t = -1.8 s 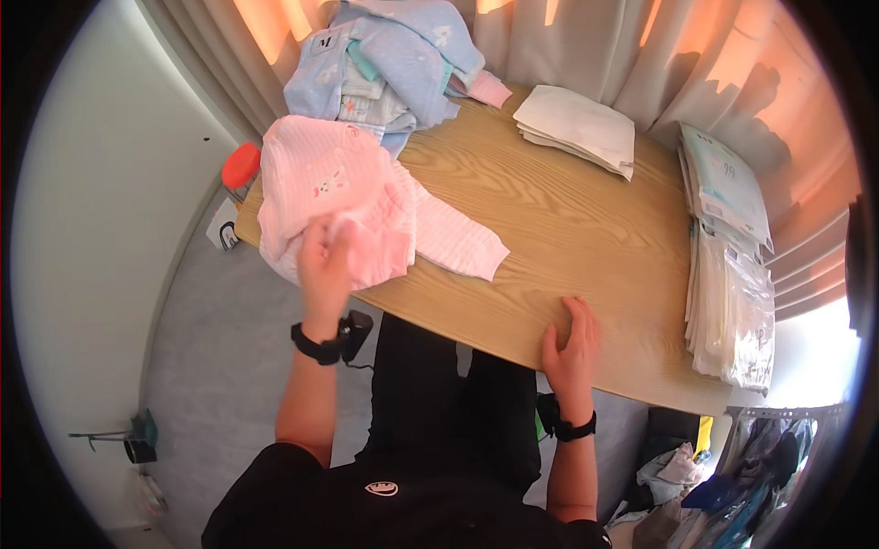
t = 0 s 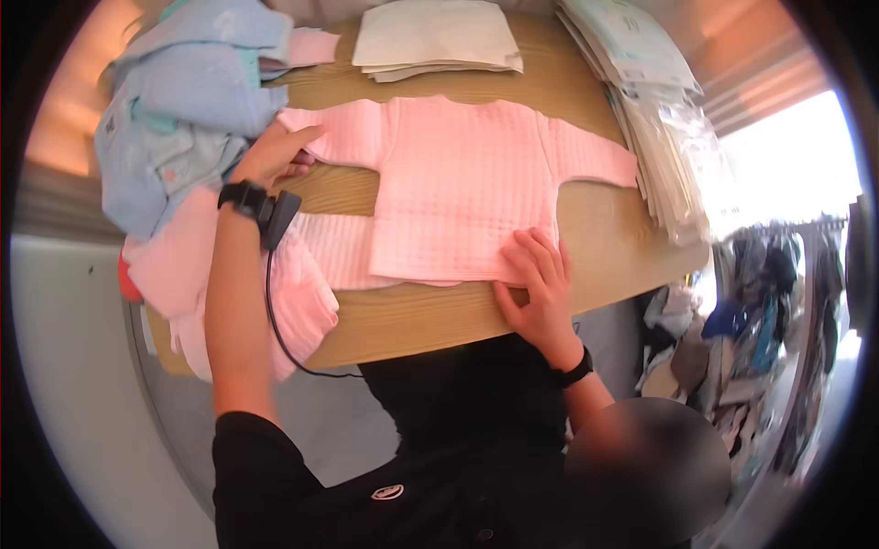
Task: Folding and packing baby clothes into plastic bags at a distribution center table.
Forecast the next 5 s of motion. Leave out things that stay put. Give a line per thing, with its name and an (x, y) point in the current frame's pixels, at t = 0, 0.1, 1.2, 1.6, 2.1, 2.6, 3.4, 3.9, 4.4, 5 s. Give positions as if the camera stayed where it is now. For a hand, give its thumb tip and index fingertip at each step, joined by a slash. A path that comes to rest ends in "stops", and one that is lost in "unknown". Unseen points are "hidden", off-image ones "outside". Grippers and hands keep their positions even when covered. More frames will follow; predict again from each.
pink quilted baby top: (464, 189) (467, 189) (447, 188) (450, 186) (450, 233) (450, 230) (459, 225) (446, 223) (474, 243) (472, 191)
white paper insert sheet: (437, 33) (437, 33) (437, 33) (426, 33) (454, 143) (447, 154) (447, 154) (447, 154) (471, 209) (461, 125)
left hand: (332, 129)/(320, 134) (330, 124)/(323, 131) (322, 123)/(336, 111) (332, 144)/(343, 121) (334, 98)/(346, 93) (401, 132)/(387, 113) (403, 136)/(385, 124) (408, 132)/(388, 123) (424, 161)/(402, 133) (424, 163)/(407, 137)
right hand: (506, 281)/(510, 247) (512, 278)/(514, 249) (514, 69)/(507, 61) (524, 60)/(503, 47) (528, 240)/(527, 205) (535, 234)/(532, 208) (619, 177)/(610, 162) (503, 205)/(502, 167) (547, 295)/(528, 259) (534, 298)/(542, 274)

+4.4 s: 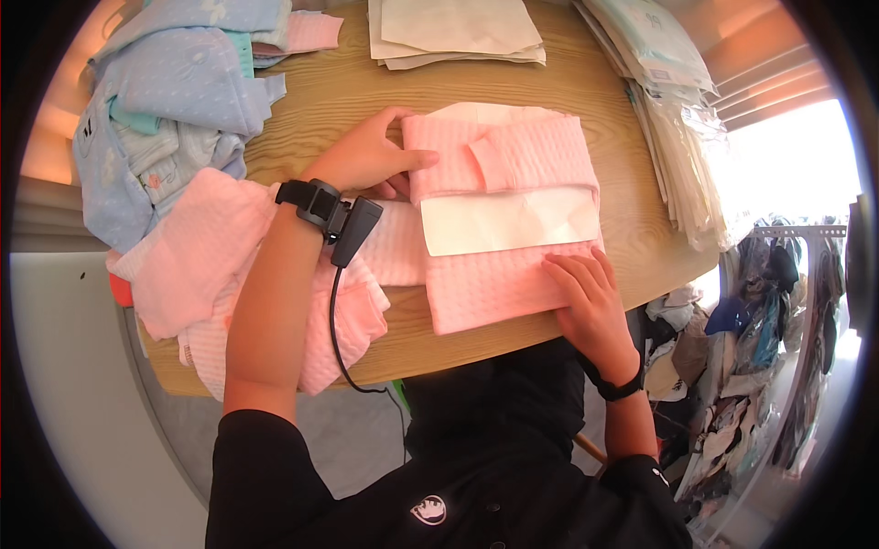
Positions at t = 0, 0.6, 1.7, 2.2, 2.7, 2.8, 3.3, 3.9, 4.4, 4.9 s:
pink quilted baby top: (505, 254) (507, 197) (517, 207) (532, 205) (543, 209) (541, 208) (520, 229) (520, 229) (503, 215) (533, 230)
white paper insert sheet: (505, 217) (488, 118) (495, 132) (487, 135) (480, 138) (480, 138) hidden hidden hidden hidden
clear plastic bag with yellow label: (698, 165) (698, 165) (698, 165) (698, 165) (698, 165) (704, 165) (743, 192) (477, 112) (395, 47) (507, 26)
left hand: (442, 157)/(412, 124) (442, 159)/(418, 128) (435, 159)/(449, 128) (434, 153)/(452, 129) (425, 157)/(438, 135) (423, 157)/(435, 136) (425, 134)/(423, 121) (399, 111)/(422, 89) (286, 52)/(333, 38) (386, 78)/(433, 30)
right hand: (569, 300)/(553, 265) (561, 308)/(571, 283) (511, 294)/(499, 267) (512, 297)/(503, 270) (721, 229)/(736, 199) (711, 229)/(724, 195) (765, 280)/(775, 268) (613, 229)/(611, 210) (543, 181)/(556, 105) (575, 208)/(575, 170)

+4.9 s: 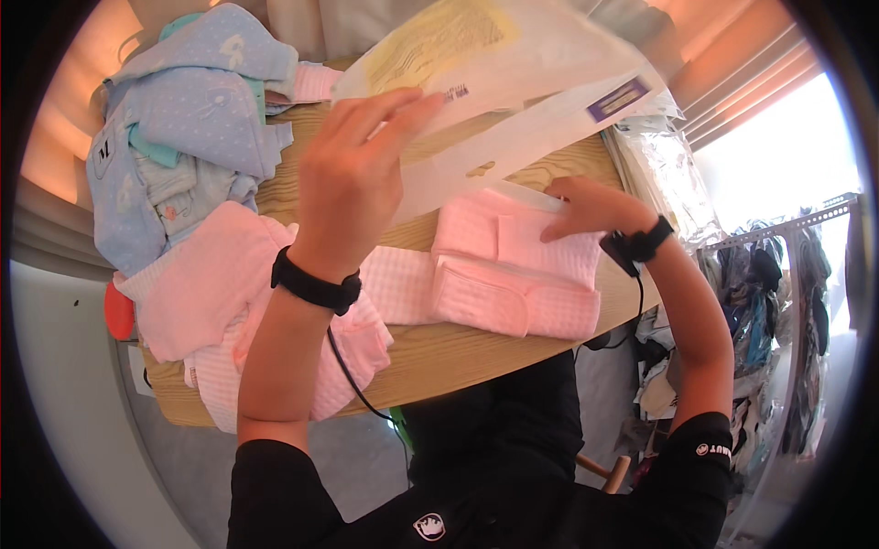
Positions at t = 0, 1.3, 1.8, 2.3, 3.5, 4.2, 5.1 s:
pink quilted baby top: (518, 261) (554, 275) (578, 265) (525, 249) (535, 231) stops
pink quilted baby pants: (220, 288) (220, 288) (220, 288) (220, 288) (275, 330) (415, 384) (381, 350)
clear plastic bag with yellow label: (488, 82) (471, 171) (477, 179) (538, 246) (543, 237) stops
left hand: (391, 132)/(430, 92) (496, 247)/(505, 237) (518, 306)/(543, 280) (550, 359)/(569, 342) (334, 385)/(311, 355) (466, 418)/(439, 393) (259, 428)/(234, 418)
right hand: (554, 239)/(553, 205) (582, 305)/(577, 284) (567, 289)/(566, 267) (549, 316)/(538, 299) (511, 391)/(498, 372) (555, 372)/(553, 351) (514, 389)/(508, 389)

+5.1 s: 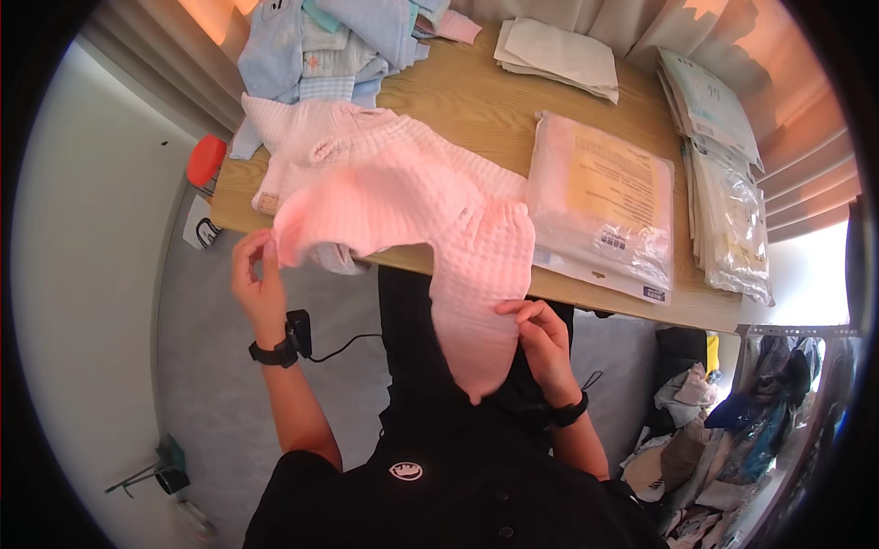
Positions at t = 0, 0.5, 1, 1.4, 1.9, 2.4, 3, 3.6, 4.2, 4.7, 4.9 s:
pink quilted baby pants: (426, 213) (419, 213) (435, 214) (448, 229) (448, 245) (532, 308) (593, 318) (599, 313) (634, 315) (616, 277) (602, 256)
clear plastic bag with yellow label: (602, 206) (602, 206) (602, 206) (602, 206) (602, 206) (602, 206) (602, 206) (602, 206) (602, 193) (634, 172) (634, 165)
left hand: (285, 246)/(270, 227) (285, 252)/(280, 232) (383, 193)/(365, 160) (366, 210)/(353, 200) (405, 218)/(400, 199) (497, 334)/(493, 255) (564, 355)/(580, 291) (540, 383)/(591, 371) (544, 236)/(577, 218) (602, 194)/(613, 183) (604, 177)/(613, 167)
right hand: (522, 325)/(517, 319) (505, 331)/(532, 298) (475, 335)/(473, 323) (555, 314)/(490, 298) (492, 288)/(541, 245) (530, 320)/(533, 284) (578, 363)/(569, 308) (626, 344)/(572, 304) (622, 358)/(634, 298) (611, 314)/(604, 277) (602, 296)/(586, 274)

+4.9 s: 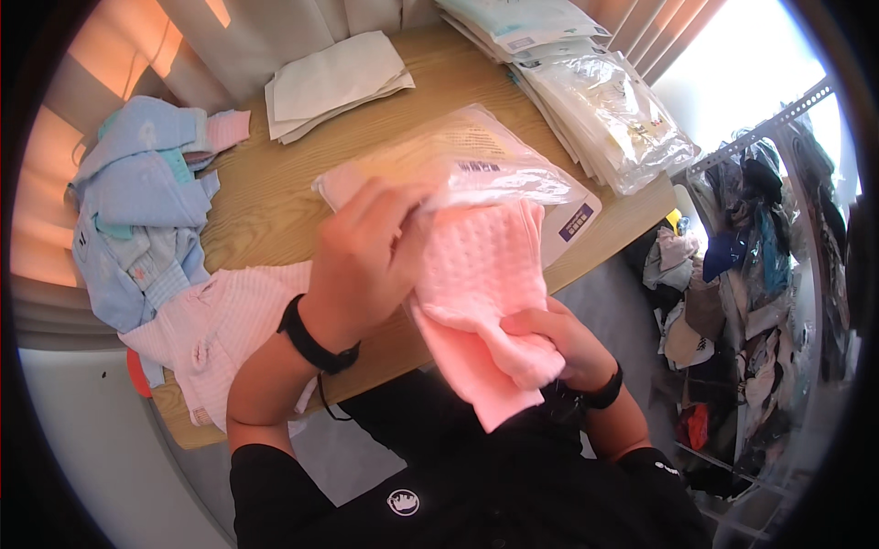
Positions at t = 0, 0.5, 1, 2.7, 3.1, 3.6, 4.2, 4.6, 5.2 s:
pink quilted baby pants: (483, 295) (481, 274) (455, 263) (430, 237) (415, 213) (413, 208) (447, 211) (463, 232) (451, 293)
clear plastic bag with yellow label: (460, 162) (467, 171) (440, 170) (420, 186) (427, 166) (436, 164) (444, 159) (447, 175) (467, 220)
left hand: (429, 215)/(432, 197) (399, 196)/(416, 168) (418, 223)/(440, 194) (384, 277)/(397, 247) (350, 243)/(379, 190) (358, 245)/(386, 193) (405, 234)/(411, 206) (432, 245)/(432, 218) (460, 250)/(461, 226)
right hand: (514, 318)/(489, 295) (503, 281)/(482, 275) (469, 227)/(451, 215) (419, 227)/(425, 205) (422, 218)/(430, 200) (432, 209)/(438, 196) (502, 177)/(490, 155) (521, 200)/(504, 176) (423, 362)/(393, 334)

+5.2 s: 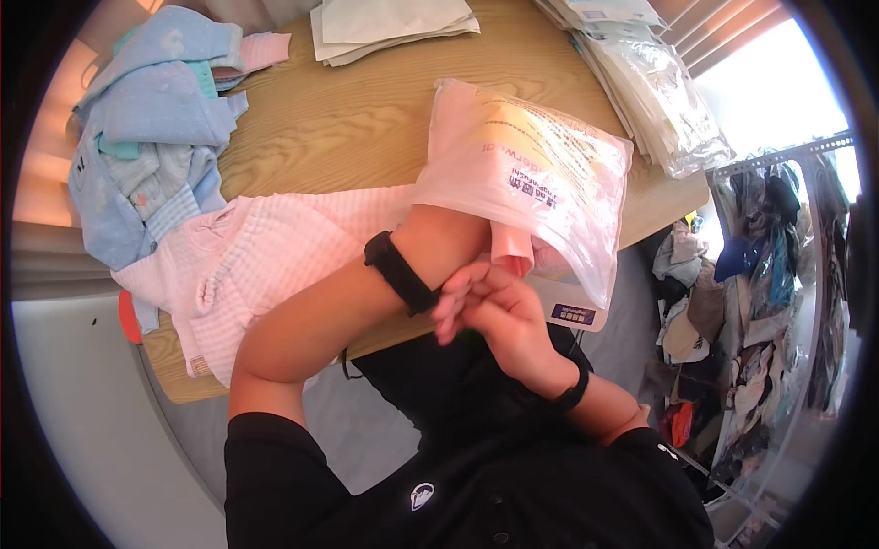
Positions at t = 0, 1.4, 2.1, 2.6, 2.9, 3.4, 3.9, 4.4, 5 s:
pink quilted baby pants: (511, 244) (526, 228) (519, 218) (478, 221) (477, 203) (482, 154) (483, 159) (522, 164) (544, 162)
clear plastic bag with yellow label: (529, 172) (512, 165) (513, 152) (514, 151) (517, 142) (520, 113) (512, 109) (528, 108) (538, 96)
left hand: (528, 200)/(530, 176) (514, 194)/(519, 176) (519, 209)/(517, 176) (448, 179)/(455, 121) (440, 194)/(458, 111) (426, 119)/(422, 67) (447, 126)/(452, 90) (493, 134)/(501, 83) (507, 111)/(506, 61)
right hand: (472, 317)/(444, 283) (536, 197)/(535, 175) (529, 182)/(539, 153) (510, 222)/(505, 202) (505, 198)/(506, 179) (522, 150)/(526, 148) (524, 168)/(519, 140) (551, 130)/(552, 118) (570, 148)/(582, 131)

